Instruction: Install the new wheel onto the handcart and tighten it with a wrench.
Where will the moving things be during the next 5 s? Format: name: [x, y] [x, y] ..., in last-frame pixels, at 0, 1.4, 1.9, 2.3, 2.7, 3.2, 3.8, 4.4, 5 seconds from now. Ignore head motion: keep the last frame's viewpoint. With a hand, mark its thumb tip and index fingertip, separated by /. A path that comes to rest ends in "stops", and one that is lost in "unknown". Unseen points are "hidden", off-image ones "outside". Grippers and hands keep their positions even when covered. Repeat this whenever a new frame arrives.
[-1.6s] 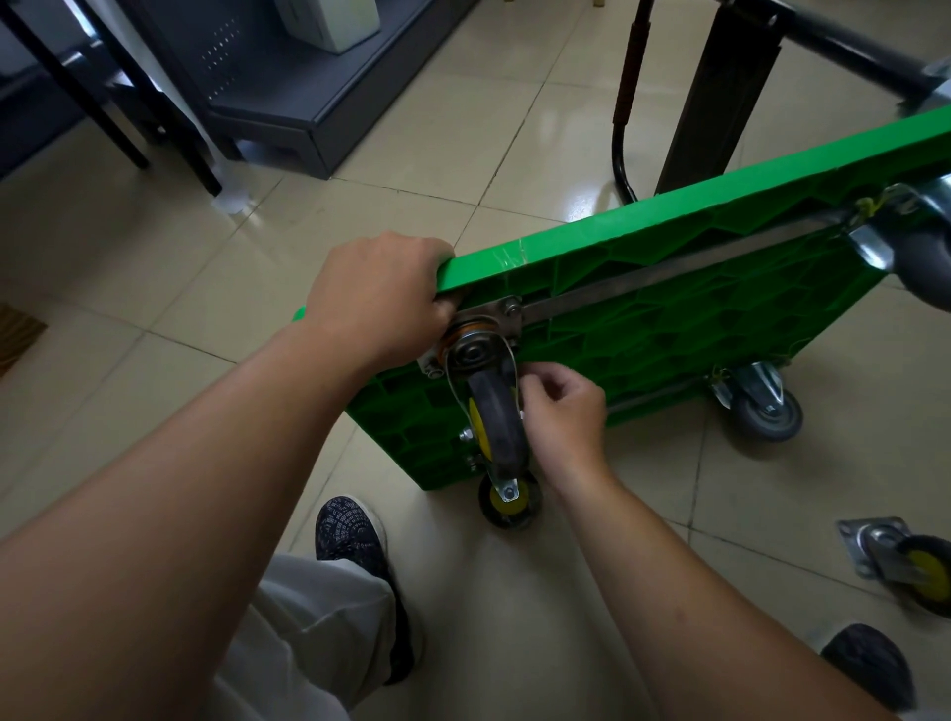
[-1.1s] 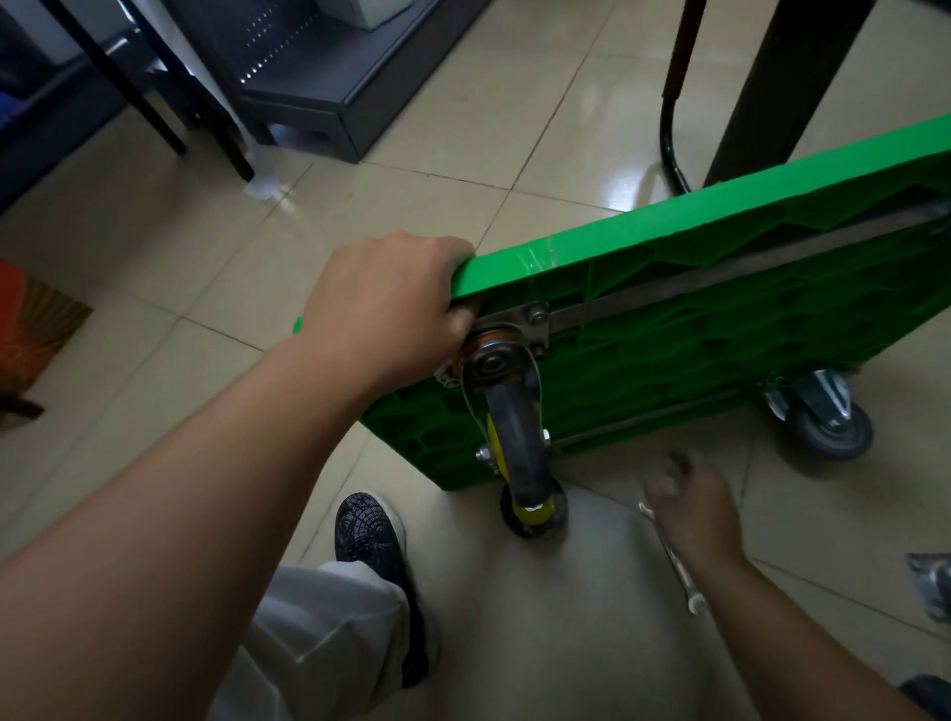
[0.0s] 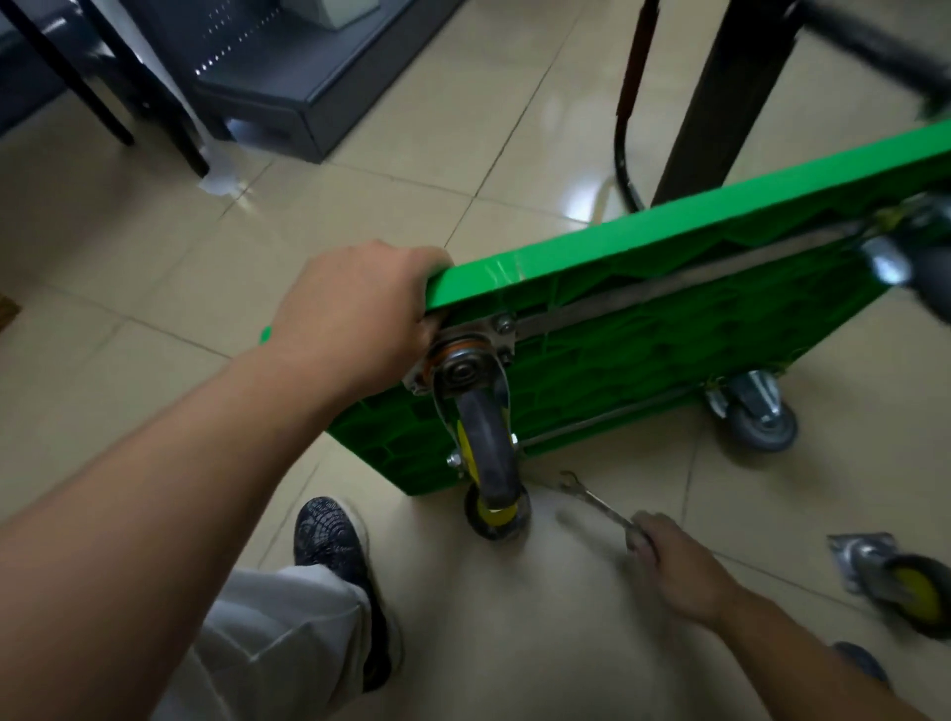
silver open-end wrench: [612, 513] [549, 407] [570, 430] [583, 366] [578, 363] [521, 421] [592, 387] [570, 368] [513, 416]
left hand: [448, 298]/[448, 271] [490, 346]/[439, 311] stops
right hand: [628, 534]/[637, 553] [544, 409]/[580, 449] [565, 424]/[630, 467] [570, 358]/[653, 336] [567, 361]/[645, 339] [503, 428]/[520, 474] [581, 376]/[676, 387] [560, 366]/[632, 354] [483, 475]/[480, 507]

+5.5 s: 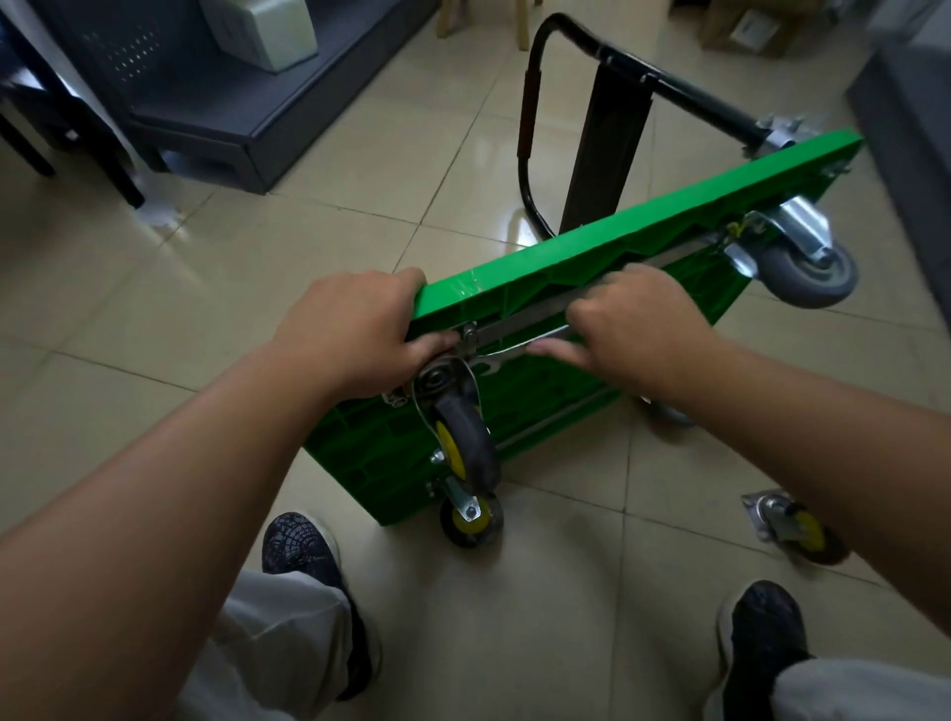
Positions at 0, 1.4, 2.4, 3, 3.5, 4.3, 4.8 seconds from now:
silver open-end wrench: [535, 343] [476, 508] [529, 348] [484, 410] [527, 479] [523, 347] [484, 401]
right hand: [527, 347]/[606, 343] [462, 509]/[508, 534] [513, 356]/[577, 348] [464, 404]/[477, 457] [515, 462]/[570, 465] [518, 351]/[576, 343] [480, 407]/[500, 459]

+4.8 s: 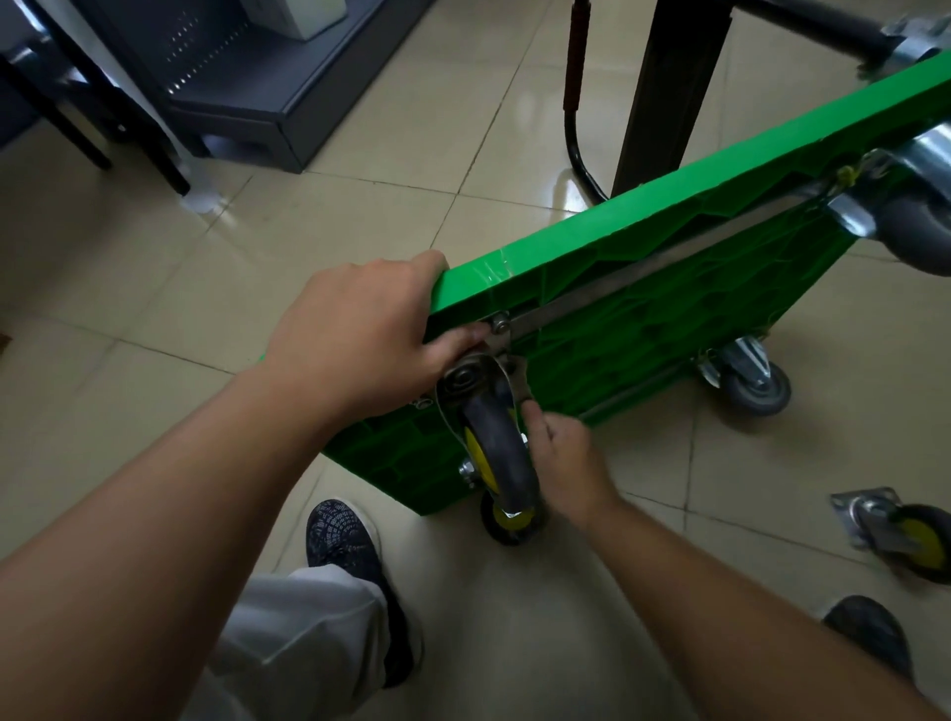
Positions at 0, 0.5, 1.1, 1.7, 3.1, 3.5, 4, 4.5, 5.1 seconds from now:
silver open-end wrench: [523, 395] [593, 416] [569, 330] [513, 386] [555, 362] [514, 388] [576, 343] [566, 339] [518, 401]
right hand: [517, 404]/[541, 460] [572, 422]/[650, 428] [551, 341]/[642, 320] [468, 451]/[462, 473] [556, 356]/[625, 381] [489, 451]/[481, 485] [605, 328]/[603, 323] [588, 321]/[602, 316] [517, 414]/[508, 441]

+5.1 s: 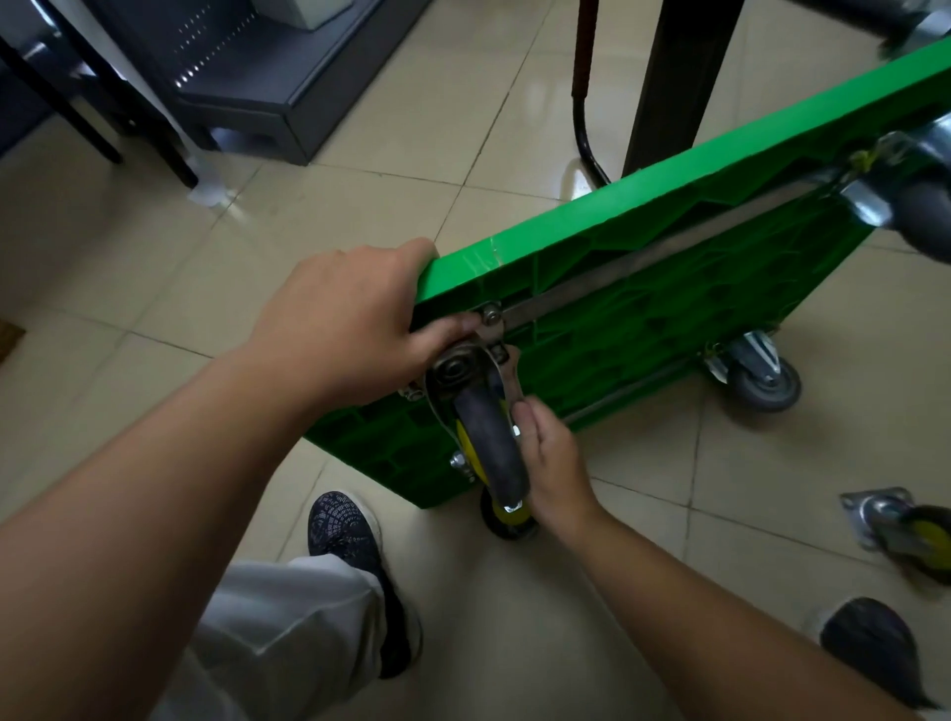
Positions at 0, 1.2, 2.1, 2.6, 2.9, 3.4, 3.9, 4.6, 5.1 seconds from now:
silver open-end wrench: [516, 395] [562, 331] [619, 315] [554, 293] [565, 303] [553, 309] [553, 322] [441, 285] [359, 331]
left hand: [478, 316]/[422, 287] [479, 313]/[421, 283] [476, 317]/[431, 279] [449, 315]/[437, 269] [452, 317]/[443, 272] [452, 318]/[438, 278] [450, 317]/[439, 275] [370, 260]/[390, 308] [350, 335]/[385, 313]
right hand: [513, 408]/[505, 436] [576, 315]/[610, 319] [636, 315]/[691, 328] [575, 267]/[628, 262] [580, 291]/[624, 292] [576, 291]/[621, 301] [570, 308]/[598, 339] [429, 259]/[527, 215] [347, 270]/[397, 260]

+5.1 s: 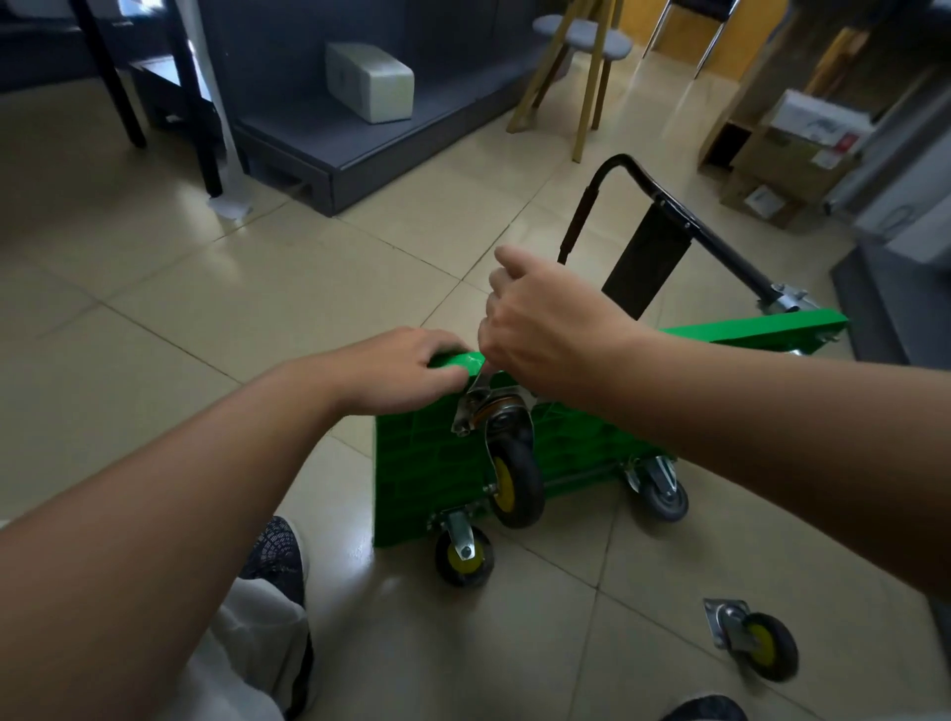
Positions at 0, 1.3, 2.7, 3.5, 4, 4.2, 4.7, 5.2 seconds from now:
silver open-end wrench: [486, 373] [506, 378] [493, 385] [504, 374] [513, 372] [514, 371] [463, 510] [521, 440]
left hand: [470, 374]/[478, 366] [452, 394]/[472, 349] [478, 398]/[471, 356] [471, 414]/[473, 351] [477, 355]/[469, 351] [483, 374]/[469, 356] [509, 372]/[535, 335] [555, 346]/[575, 319]
right hand: [496, 336]/[524, 340] [507, 366]/[560, 354] [496, 365]/[553, 350] [502, 374]/[556, 352] [506, 368]/[558, 359] [502, 375]/[556, 361] [463, 519]/[480, 581] [518, 434]/[506, 494]

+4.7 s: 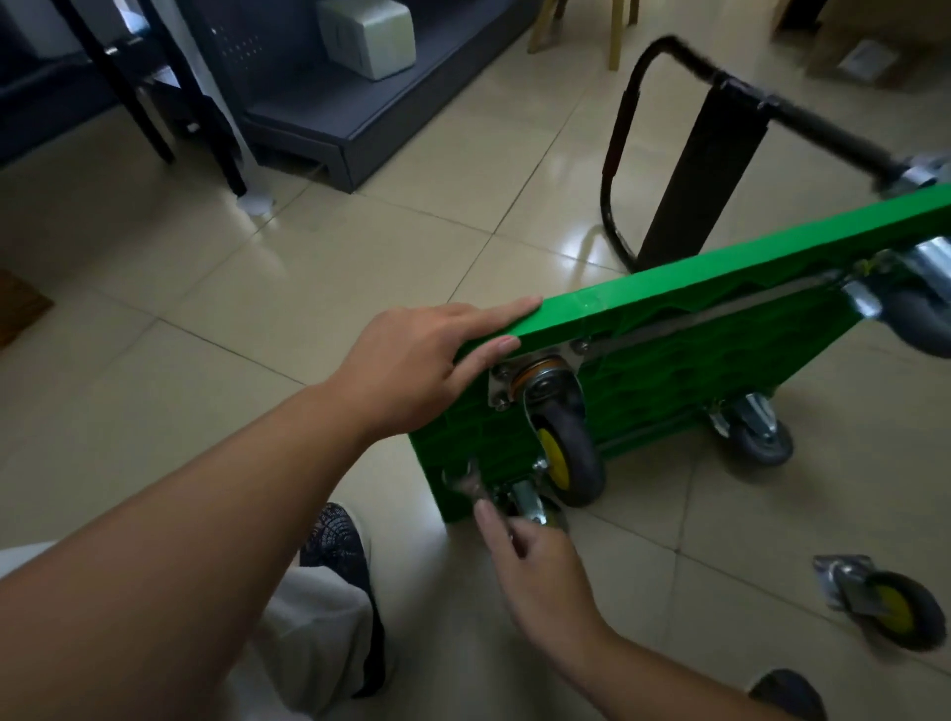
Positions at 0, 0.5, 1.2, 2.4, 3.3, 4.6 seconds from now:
silver open-end wrench: [484, 502] [551, 411] [526, 388] [540, 393] [543, 394] [681, 366]
left hand: [511, 339]/[541, 288] [570, 297]/[595, 258] [568, 292]/[589, 253] [571, 293]/[591, 254] [567, 288]/[586, 249] [682, 282]/[686, 242]
right hand: [481, 515]/[513, 579] [546, 406]/[541, 474] [513, 386]/[467, 411] [528, 392]/[503, 441] [545, 391]/[516, 425] [667, 368]/[722, 377]

